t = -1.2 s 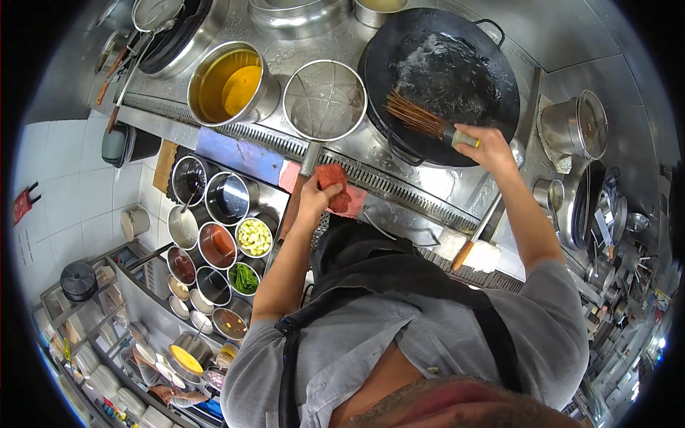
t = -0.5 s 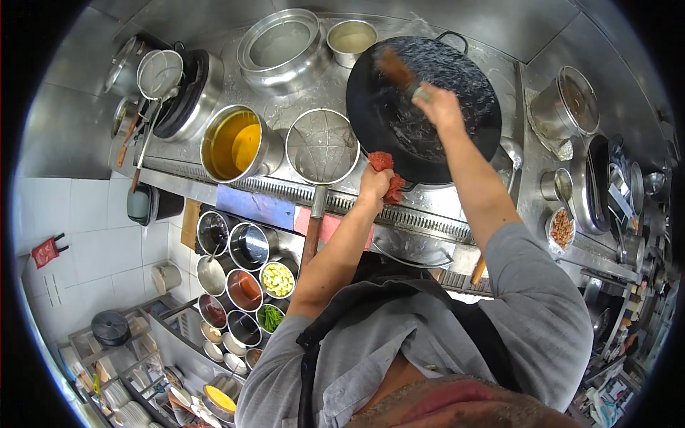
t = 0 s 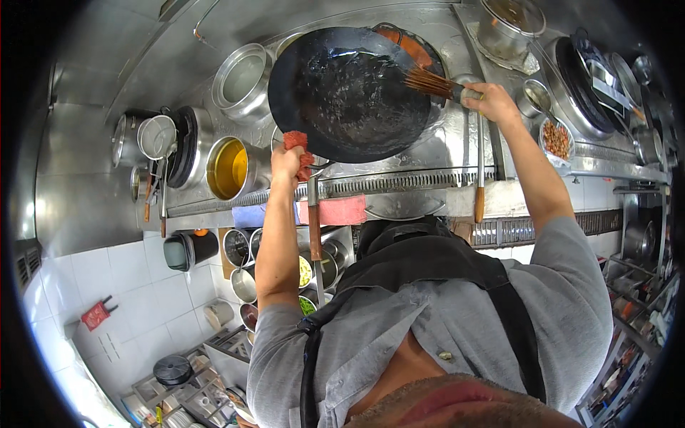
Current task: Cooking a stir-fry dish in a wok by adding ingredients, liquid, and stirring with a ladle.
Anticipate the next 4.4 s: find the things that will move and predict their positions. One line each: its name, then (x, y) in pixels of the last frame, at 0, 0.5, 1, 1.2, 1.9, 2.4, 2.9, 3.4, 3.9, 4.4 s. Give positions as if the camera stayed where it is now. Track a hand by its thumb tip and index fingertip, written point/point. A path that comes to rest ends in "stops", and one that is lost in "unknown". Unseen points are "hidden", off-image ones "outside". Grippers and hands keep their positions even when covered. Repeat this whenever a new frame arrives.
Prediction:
large black wok: (350, 94) (359, 74) (365, 87) (357, 92) (373, 85) stops
bamboo wok brush: (441, 87) (391, 144) (454, 87) (471, 116) (453, 161) stops
red cloth: (299, 153) (295, 128) (313, 149) (311, 155) (360, 163) (350, 203) (332, 210) stops
long steel ladle with wooden handle: (479, 150) (479, 150) (479, 150) (479, 150) (491, 133) (289, 48) (241, 88) (357, 71) (293, 52) (246, 91)
left hand: (302, 146)/(304, 140) (297, 129)/(294, 124) (317, 154)/(307, 140) (315, 154)/(315, 150) (359, 150)/(352, 154) (354, 208)/(332, 195) (324, 220)/(306, 208) (337, 231)/(327, 222) (305, 234)/(296, 227) (275, 231)/(260, 231)
right hand: (466, 107)/(466, 92) (417, 158)/(414, 141) (467, 115)/(470, 100) (482, 137)/(486, 124) (498, 177)/(500, 170) (325, 64)/(322, 54) (262, 81)/(264, 82) (390, 70)/(383, 68) (323, 62)/(315, 46) (253, 81)/(256, 82)

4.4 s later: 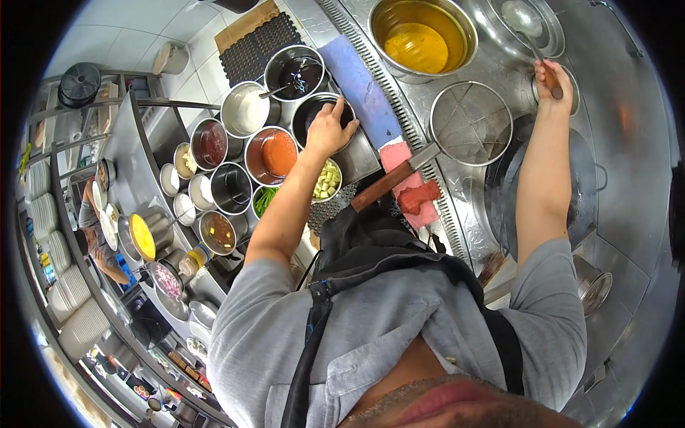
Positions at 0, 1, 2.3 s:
long steel ladle with wooden handle: (536, 51) (602, 166) (632, 290)
left hand: (355, 119)/(341, 95) (354, 85)/(346, 92) (416, 192)/(428, 177)
right hand: (545, 58)/(544, 60) (588, 155)/(582, 152) (596, 219)/(594, 203)

